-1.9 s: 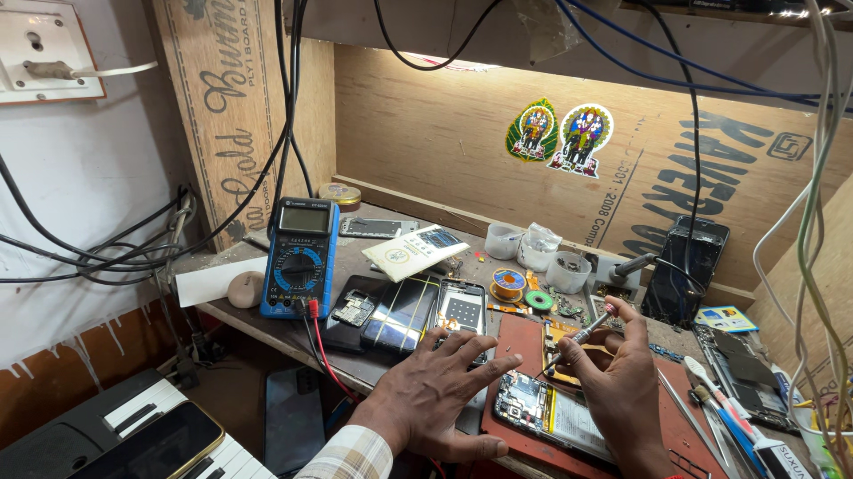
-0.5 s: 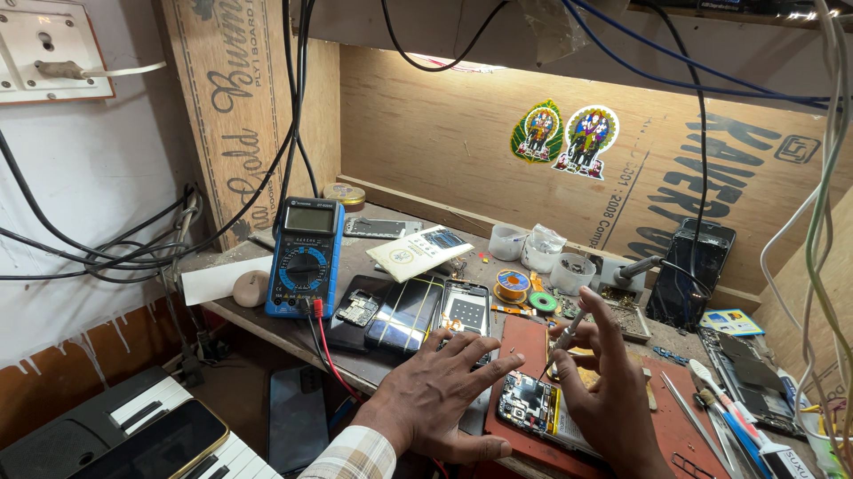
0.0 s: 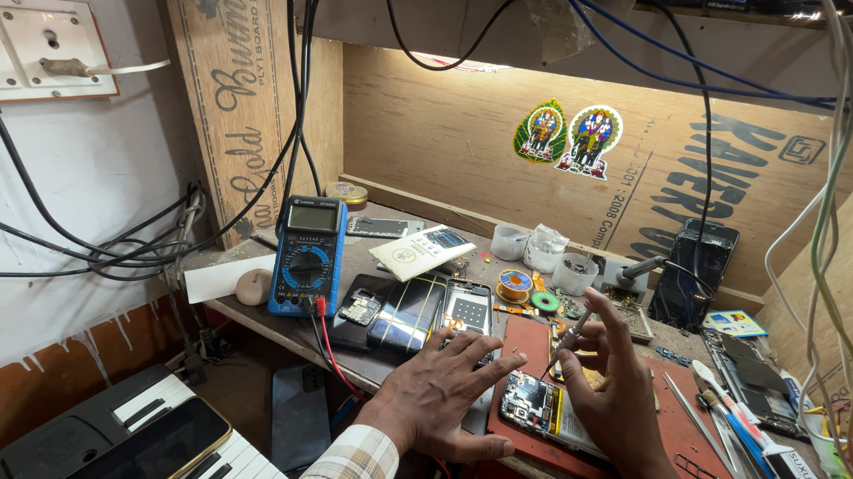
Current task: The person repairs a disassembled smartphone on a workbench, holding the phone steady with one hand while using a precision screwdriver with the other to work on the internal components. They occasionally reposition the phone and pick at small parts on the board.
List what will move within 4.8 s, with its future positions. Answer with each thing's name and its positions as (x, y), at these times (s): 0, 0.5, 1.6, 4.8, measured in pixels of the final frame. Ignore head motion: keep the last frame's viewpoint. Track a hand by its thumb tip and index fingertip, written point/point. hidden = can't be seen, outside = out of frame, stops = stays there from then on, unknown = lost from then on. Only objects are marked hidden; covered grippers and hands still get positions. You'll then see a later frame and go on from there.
silver precision screwdriver: (568, 341) (568, 342) (580, 348) (643, 403)
left hand: (508, 454)/(520, 355) (508, 453)/(520, 355) (494, 441)/(506, 339) unknown
right hand: (565, 357)/(595, 290) (554, 352)/(591, 293) (573, 355)/(618, 308) (605, 405)/(646, 369)

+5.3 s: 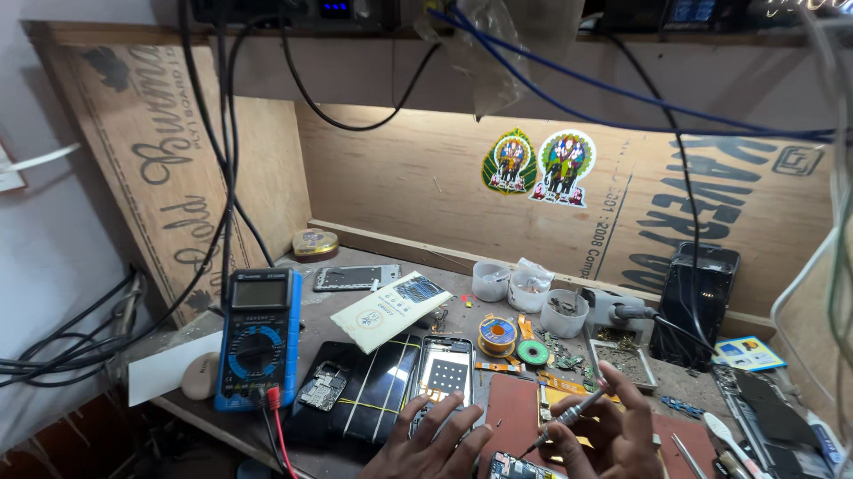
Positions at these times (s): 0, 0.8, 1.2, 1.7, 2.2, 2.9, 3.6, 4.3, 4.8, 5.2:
silver precision screwdriver: (570, 416) (552, 405) (546, 408) (546, 406) (545, 406) (538, 407) (516, 407) (508, 407) (521, 399) (520, 404)
left hand: (484, 458)/(481, 432) outside/(483, 432) outside/(487, 434) outside/(485, 439) outside/(484, 441) outside/(486, 443) outside/(481, 431) stops
right hand: (558, 425)/(603, 369) (545, 406)/(575, 358) (541, 402)/(571, 356) (539, 402)/(571, 356) (540, 404)/(572, 353) (527, 416)/(557, 348) (505, 425)/(517, 362) (501, 420)/(504, 345) (510, 417)/(526, 345) (509, 420)/(522, 349)

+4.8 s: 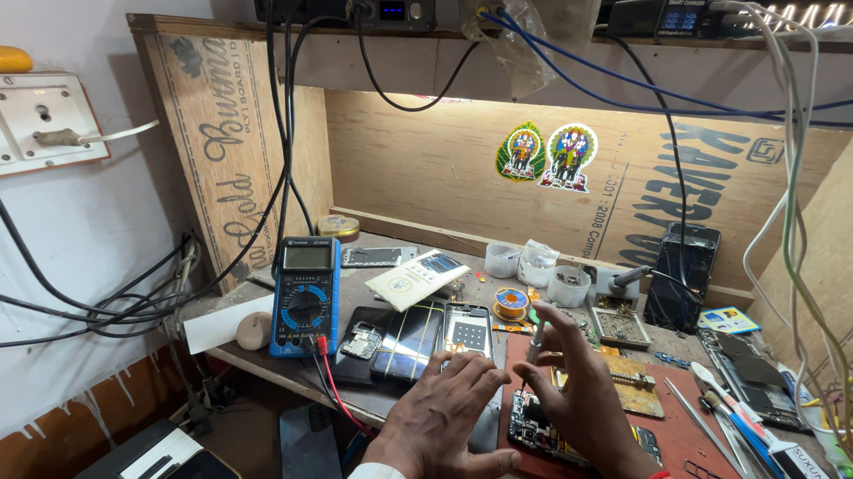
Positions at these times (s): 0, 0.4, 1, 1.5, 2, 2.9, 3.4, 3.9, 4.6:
silver precision screwdriver: (533, 351) (533, 353) (529, 354) (532, 356) (526, 358) (528, 357) (532, 358) (730, 405) (730, 407)
left hand: (519, 466)/(499, 375) (518, 461)/(498, 376) (517, 460)/(498, 373) (517, 458)/(496, 372) (519, 458)/(500, 369) (517, 458)/(498, 370) (513, 457)/(496, 374) (503, 452)/(491, 371) (500, 449)/(484, 368)
right hand: (524, 368)/(538, 305) (524, 368)/(536, 306) (516, 371)/(527, 307) (524, 372)/(538, 310) (516, 370)/(521, 315) (520, 371)/(528, 317) (530, 371)/(538, 319) (723, 405)/(765, 353) (723, 407)/(768, 360)

